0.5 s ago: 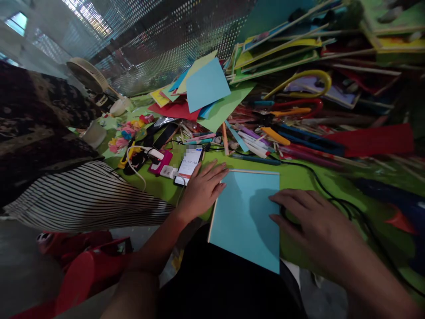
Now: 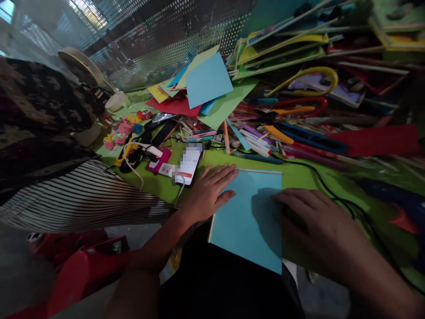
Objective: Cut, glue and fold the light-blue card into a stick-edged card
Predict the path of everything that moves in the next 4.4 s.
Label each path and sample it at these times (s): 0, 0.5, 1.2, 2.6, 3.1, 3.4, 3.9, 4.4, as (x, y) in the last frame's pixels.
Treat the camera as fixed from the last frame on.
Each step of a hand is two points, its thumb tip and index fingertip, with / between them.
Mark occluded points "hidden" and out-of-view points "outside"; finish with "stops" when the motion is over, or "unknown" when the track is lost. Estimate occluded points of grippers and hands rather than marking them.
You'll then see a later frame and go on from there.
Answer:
light-blue card with stick edging: (248, 215) (248, 216) (246, 212) (250, 199) stops
left hand: (236, 191)/(241, 170) (238, 189)/(243, 172) (222, 202)/(230, 185) (215, 179)/(221, 166) (212, 173)/(222, 163) (214, 175)/(223, 164) (221, 184)/(222, 180) (228, 187)/(228, 190)
right hand: (279, 212)/(273, 200) (279, 210)/(274, 199) (289, 203)/(284, 197) (283, 210)/(275, 200) (284, 211)/(276, 202) (284, 212)/(277, 198) (283, 212)/(279, 197) (280, 209)/(276, 196)

